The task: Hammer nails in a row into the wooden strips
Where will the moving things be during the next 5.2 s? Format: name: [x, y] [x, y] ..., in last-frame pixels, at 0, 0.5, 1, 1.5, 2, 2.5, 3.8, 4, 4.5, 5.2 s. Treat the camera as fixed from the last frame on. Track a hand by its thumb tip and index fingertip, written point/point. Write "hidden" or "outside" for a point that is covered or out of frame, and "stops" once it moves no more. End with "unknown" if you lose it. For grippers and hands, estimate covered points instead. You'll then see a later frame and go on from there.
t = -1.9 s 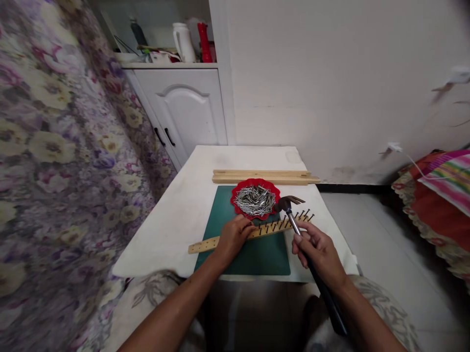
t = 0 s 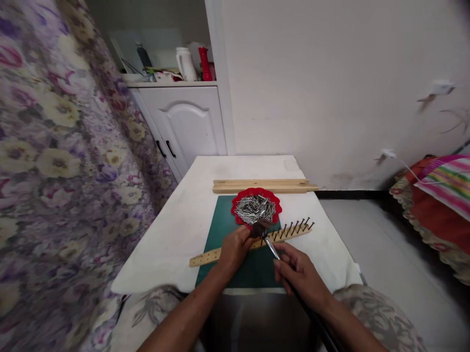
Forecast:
claw hammer with black handle: [284, 271] [281, 270] [281, 268] [295, 253] [299, 251] [297, 249] [292, 255] [294, 256] stops
steel nail: hidden hidden hidden hidden hidden hidden [237, 230] [239, 233] [249, 241] [254, 242]
left hand: [254, 238]/[254, 242] [253, 238]/[252, 245] [254, 238]/[255, 241] [241, 217]/[246, 215] [257, 206]/[261, 206] [244, 210]/[248, 210] [240, 225]/[240, 226] [240, 236]/[241, 237] [245, 252]/[247, 256] [252, 244]/[256, 247]
right hand: [274, 260]/[268, 250] [271, 262]/[265, 250] [271, 261]/[266, 250] [290, 244]/[285, 234] stops

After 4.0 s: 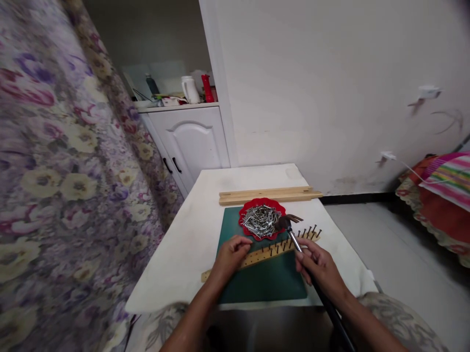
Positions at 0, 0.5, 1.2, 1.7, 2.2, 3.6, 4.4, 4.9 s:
claw hammer with black handle: [306, 264] [308, 263] [309, 263] [309, 263] [301, 278] [297, 281] [309, 266] [309, 266]
steel nail: [250, 243] [260, 251] [265, 252] [266, 251] hidden hidden hidden hidden
left hand: [251, 247]/[252, 247] [257, 262]/[260, 267] [263, 255]/[267, 257] [264, 254]/[267, 258] [265, 253]/[265, 261] [263, 256]/[264, 263] [254, 226]/[258, 228] unknown
right hand: [298, 251]/[293, 243] [299, 251]/[295, 243] [300, 250]/[295, 241] [299, 251]/[294, 242] [291, 272]/[283, 262] [288, 277]/[279, 266] [300, 256]/[293, 247] [299, 257]/[293, 248]

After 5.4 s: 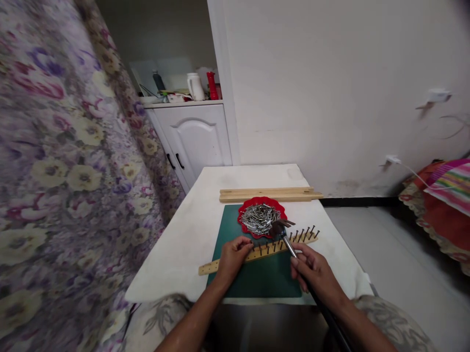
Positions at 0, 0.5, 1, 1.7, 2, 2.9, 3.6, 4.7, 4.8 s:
claw hammer with black handle: [301, 267] [293, 270] [283, 276] [286, 276] [305, 262] [307, 264] [306, 264] [299, 270] [293, 274]
left hand: [253, 245]/[253, 247] [252, 247]/[255, 249] [252, 248]/[254, 252] [252, 249]/[256, 250] [245, 241]/[250, 240] [249, 223]/[253, 224] [238, 250]/[241, 253] [255, 254]/[258, 257] [256, 254]/[258, 257]
right hand: [292, 257]/[287, 247] [283, 262]/[278, 252] [272, 269]/[267, 258] [278, 268]/[272, 258] [297, 252]/[292, 243] [297, 251]/[291, 242] [296, 251]/[291, 243] [290, 262]/[284, 251] [285, 268]/[278, 258]

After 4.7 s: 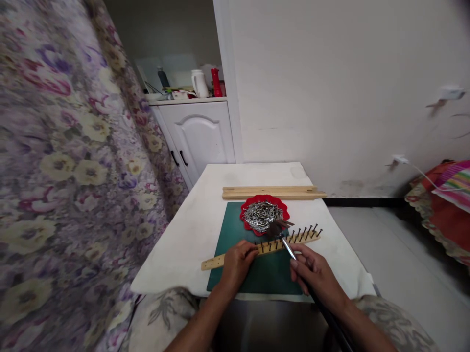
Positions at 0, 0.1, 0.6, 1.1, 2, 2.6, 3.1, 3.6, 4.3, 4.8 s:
claw hammer with black handle: [300, 268] [294, 271] [288, 280] [289, 277] [322, 255] [321, 253] [319, 248] [319, 252] [312, 255] [312, 256]
left hand: [256, 250]/[259, 253] [257, 250]/[259, 254] [254, 251]/[254, 259] [255, 251]/[258, 256] [252, 256]/[254, 250] [250, 233]/[253, 232] [266, 204]/[267, 206] [255, 210]/[256, 210] [256, 240]/[258, 245] [255, 241]/[257, 237]
right hand: [291, 259]/[285, 249] [286, 265]/[279, 255] [278, 274]/[271, 262] [280, 271]/[273, 259] [315, 244]/[309, 234] [315, 243]/[309, 233] [314, 241]/[308, 232] [313, 242]/[307, 235] [305, 245]/[300, 236] [304, 244]/[299, 236]

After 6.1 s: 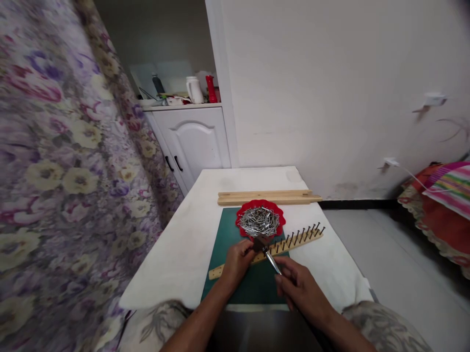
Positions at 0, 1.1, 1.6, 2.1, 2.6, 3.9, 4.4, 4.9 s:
claw hammer with black handle: [285, 282] [287, 279] [281, 281] [303, 263] [307, 263] [305, 267] [304, 269] [294, 279]
left hand: [256, 249]/[257, 256] [258, 251]/[258, 254] [256, 250]/[256, 257] [249, 238]/[252, 238] [254, 221]/[256, 223] [250, 258]/[253, 261] [254, 256]/[257, 258] [259, 256]/[259, 260]
right hand: [276, 275]/[269, 262] [277, 272]/[272, 259] [272, 276]/[266, 264] [296, 253]/[290, 244] [299, 251]/[293, 242] [295, 253]/[290, 244] [295, 256]/[289, 247] [285, 271]/[277, 260]

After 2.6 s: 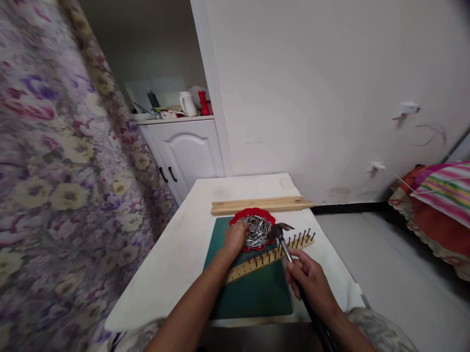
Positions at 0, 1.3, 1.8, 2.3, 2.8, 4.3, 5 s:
claw hammer with black handle: [296, 273] [294, 277] [294, 279] [284, 290] [281, 296] [304, 271] [302, 272]
left hand: [247, 231]/[249, 233] [242, 270]/[245, 273] [246, 268]/[249, 270] [251, 267]/[252, 271] [250, 268]/[248, 277] [245, 275]/[245, 269] [241, 268]/[240, 260]
right hand: [288, 261]/[283, 252] [285, 263]/[280, 254] [284, 266]/[279, 256] [274, 283]/[268, 271] [271, 292]/[264, 280] [295, 261]/[291, 250] [294, 261]/[289, 250]

